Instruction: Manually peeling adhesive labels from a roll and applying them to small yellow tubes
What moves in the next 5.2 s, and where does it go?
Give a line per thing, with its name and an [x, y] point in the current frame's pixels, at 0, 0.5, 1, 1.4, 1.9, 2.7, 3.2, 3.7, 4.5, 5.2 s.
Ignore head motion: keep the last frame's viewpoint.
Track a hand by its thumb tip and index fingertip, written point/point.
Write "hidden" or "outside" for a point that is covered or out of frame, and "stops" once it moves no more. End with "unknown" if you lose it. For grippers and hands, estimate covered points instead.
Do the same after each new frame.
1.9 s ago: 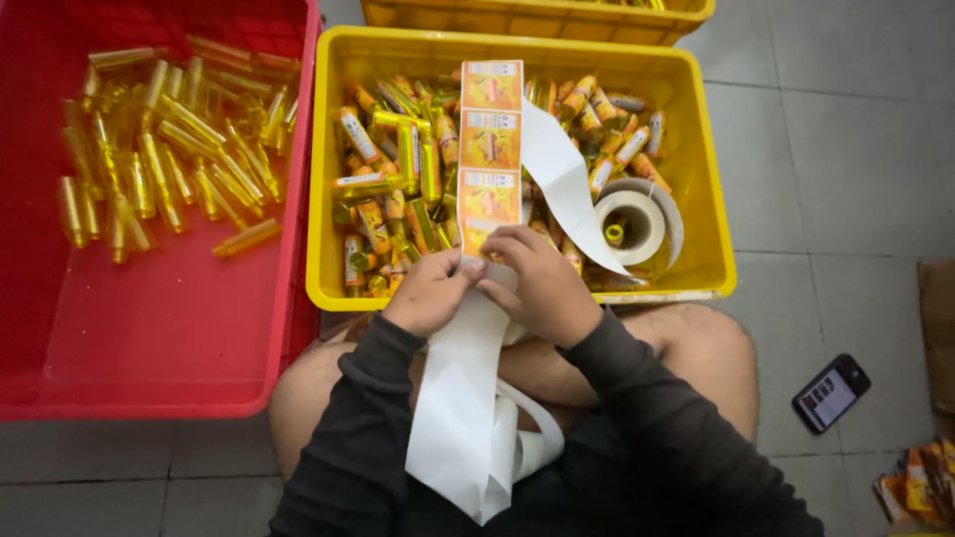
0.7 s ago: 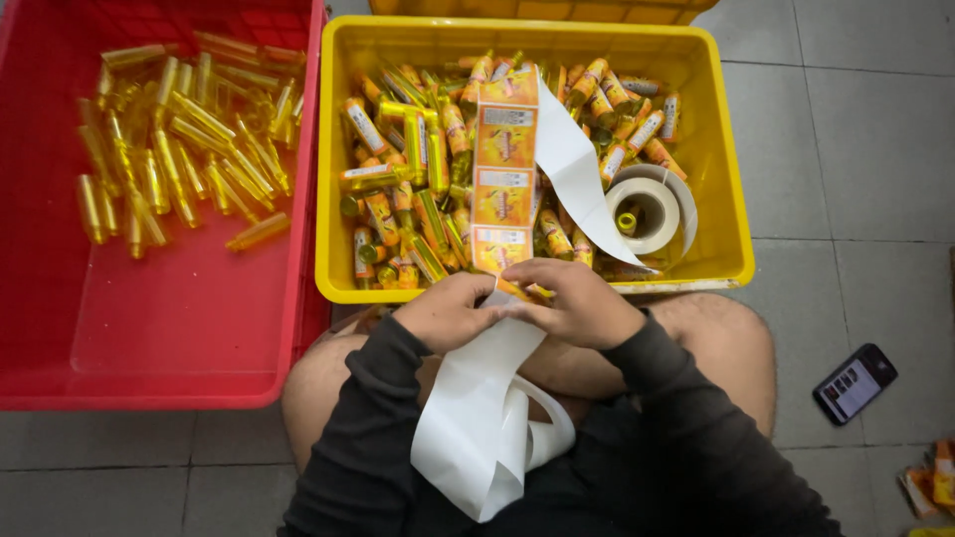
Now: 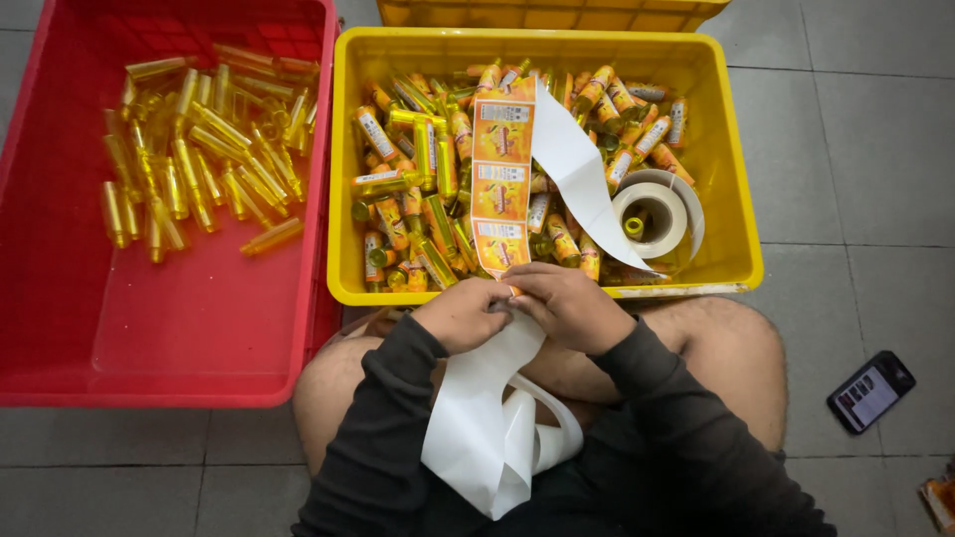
white backing strip with orange labels: [510, 331] [514, 314] [510, 316] [502, 289] [515, 292] stops
orange adhesive label: [513, 289] [517, 274] [511, 271] [616, 218] [376, 246] [229, 194] [515, 190] [569, 227] [561, 229] [557, 232]
small yellow tube: [272, 237] [272, 237] [272, 237] [272, 237] [272, 237] [268, 215] [265, 201] [504, 220] [505, 226] [508, 227]
orange adhesive label: [500, 246] [520, 237] [517, 227] [524, 229] [518, 206] stops
left hand: [507, 319]/[509, 320] [510, 320]/[506, 312] [504, 307]/[512, 301] [478, 300]/[480, 250] [377, 273]/[339, 226] [273, 255]/[264, 245] [281, 210]/[216, 176] [499, 215]/[491, 176] [493, 224]/[496, 189] [496, 216]/[497, 187]
right hand: [511, 300]/[503, 284] [526, 274]/[517, 263] [508, 290]/[505, 263] [653, 213]/[645, 201] [386, 313]/[392, 212] [223, 200]/[231, 188] [517, 192]/[534, 165] [573, 224]/[583, 202] [567, 218]/[574, 207] [558, 223]/[568, 206]

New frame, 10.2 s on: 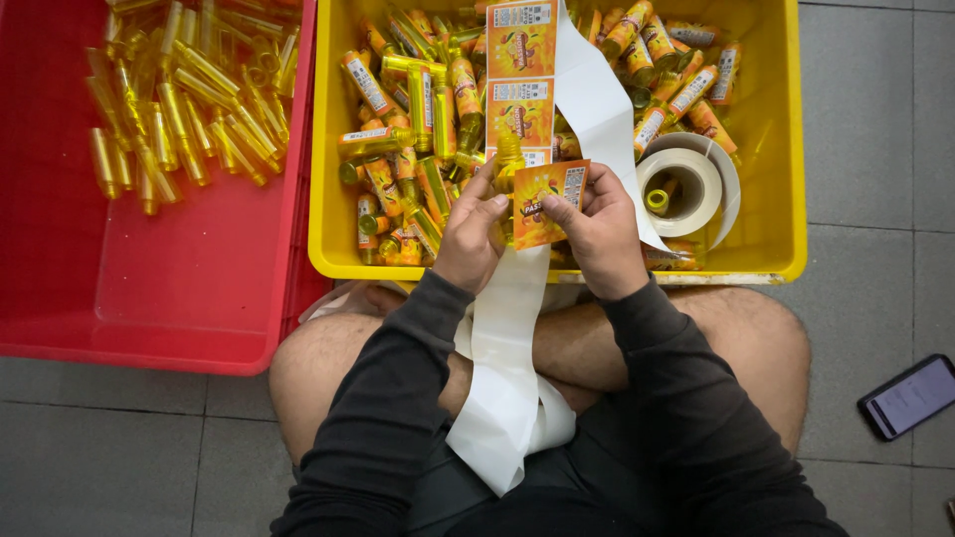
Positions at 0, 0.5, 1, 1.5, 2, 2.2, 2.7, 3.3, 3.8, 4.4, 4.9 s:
left hand: [499, 198]/[503, 151] [504, 201]/[504, 152] [507, 203]/[508, 152] [508, 200]/[508, 150] [507, 198]/[507, 149] [507, 198]/[507, 149] [509, 200]/[510, 151] [512, 206]/[515, 153] [538, 229]/[532, 166] [516, 189]/[532, 169] [533, 206]/[532, 172]

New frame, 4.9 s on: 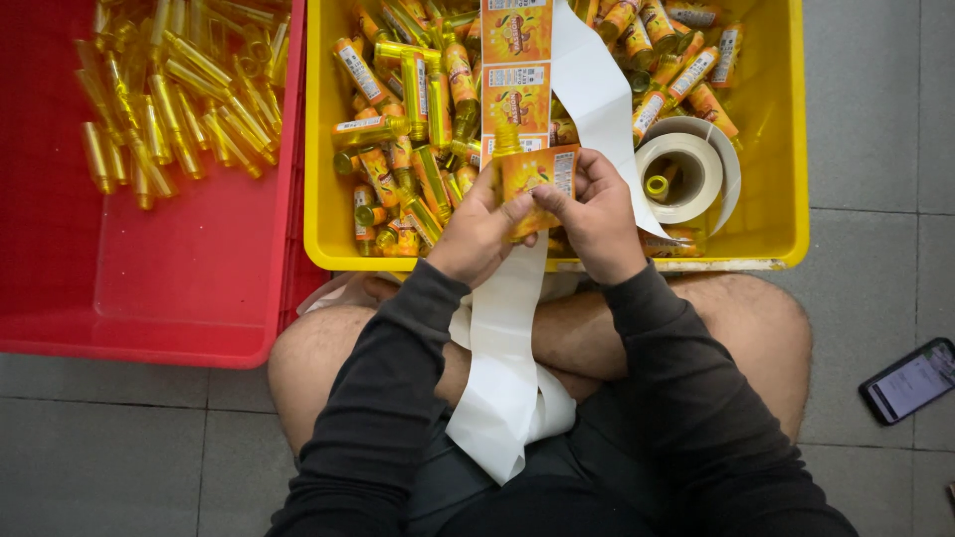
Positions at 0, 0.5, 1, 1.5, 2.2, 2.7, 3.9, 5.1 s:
orange adhesive label: [537, 188] [510, 189] [518, 181] [518, 184] [516, 183] [497, 194] [524, 168] [391, 146]
small yellow tube: [515, 182] [493, 185] [501, 177] [506, 181] [504, 178] [486, 182] [509, 165] [403, 139]
left hand: [528, 194]/[527, 158] [505, 176]/[505, 168] [514, 193]/[507, 153] [530, 204]/[515, 154] [522, 194]/[512, 158] [491, 163]/[499, 160] [498, 174]/[500, 163] [403, 130]/[396, 125]
right hand: [541, 188]/[559, 157] [524, 201]/[546, 164] [531, 191]/[552, 159] [530, 194]/[550, 160] [534, 191]/[555, 156] [512, 220]/[535, 166] [553, 179]/[553, 150] [544, 176]/[557, 143]

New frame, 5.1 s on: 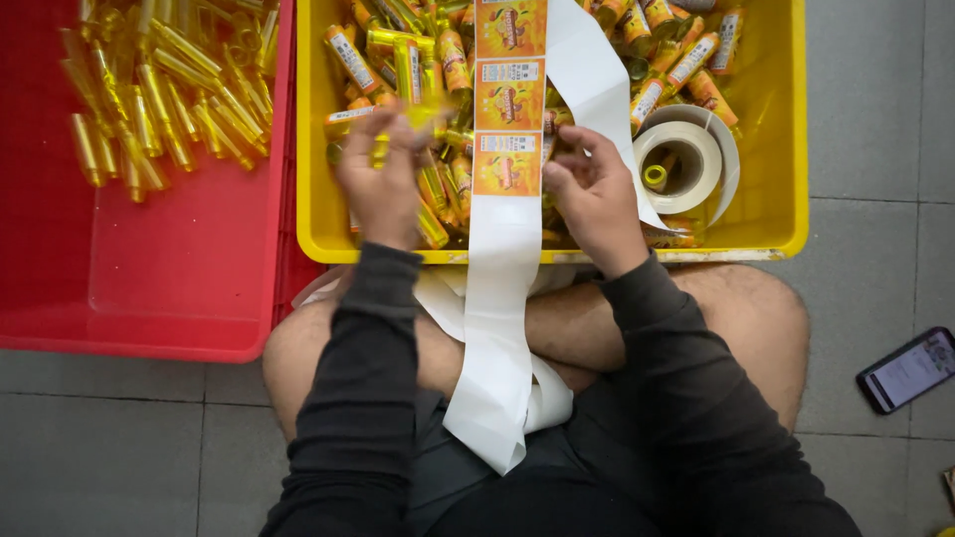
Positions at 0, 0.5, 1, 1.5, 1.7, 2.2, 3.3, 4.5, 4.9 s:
white backing strip with orange labels: [503, 261] [511, 252] [516, 245] [521, 244] [518, 234] [467, 237] [550, 282] stops
orange adhesive label: [391, 137] [380, 200] stops
small yellow tube: [403, 130] [382, 203] stops
orange adhesive label: [507, 164] [515, 159] [536, 174] [552, 180] [555, 166] [194, 200] outside [636, 178] [623, 184]
small yellow tube: hidden hidden hidden hidden hidden hidden [242, 131] [560, 194] [558, 187]
left hand: [402, 121]/[395, 116] [503, 196]/[475, 158] [513, 218]/[520, 149] [508, 230]/[517, 155] [510, 231]/[522, 151] [461, 237]/[438, 148] [252, 157]/[239, 150] [551, 191]/[552, 147] [539, 182]/[547, 144]
right hand: [546, 168]/[560, 134] [546, 195]/[552, 166] [527, 197]/[525, 179] [533, 199]/[525, 190] [562, 175]/[546, 184] [455, 172]/[457, 153] [192, 104]/[208, 125] [624, 203]/[631, 199] [628, 208]/[634, 199]

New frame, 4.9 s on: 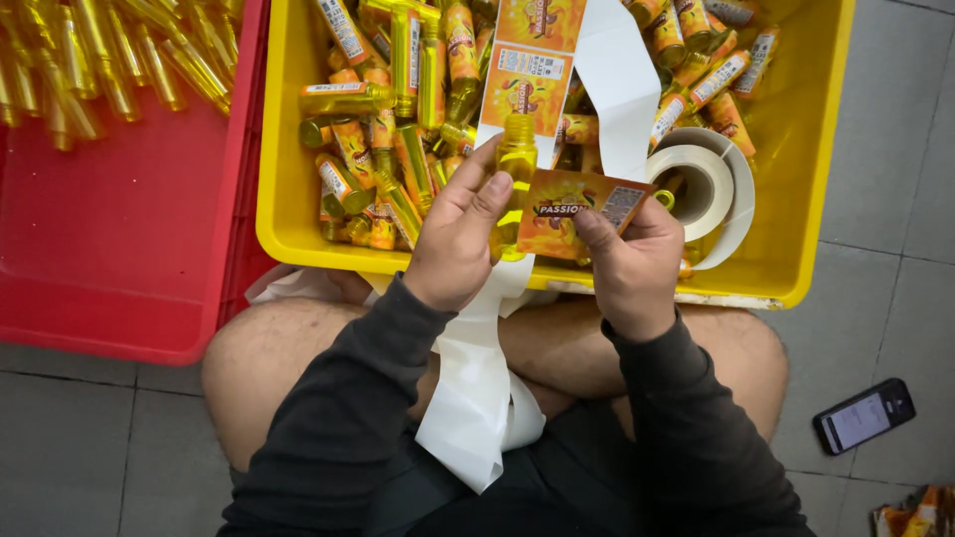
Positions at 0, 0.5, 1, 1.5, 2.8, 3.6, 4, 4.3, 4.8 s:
orange adhesive label: [579, 215] [574, 217] [575, 214] [571, 212] [546, 206] [532, 210] [539, 205] [539, 207] [546, 195]
left hand: [493, 179]/[506, 136] [501, 182]/[509, 132] [508, 187]/[518, 133] [507, 185]/[521, 133] [534, 219]/[522, 145] [500, 158]/[519, 160] [518, 174]/[530, 148] [538, 208]/[532, 151] [527, 203]/[526, 154]
right hand: [585, 217]/[592, 207] [579, 209]/[582, 207] [580, 207]/[581, 206] [577, 204]/[576, 207] [561, 194]/[563, 218] [552, 207]/[556, 226] [559, 199]/[562, 222] [561, 195]/[563, 218] [571, 186]/[569, 209]

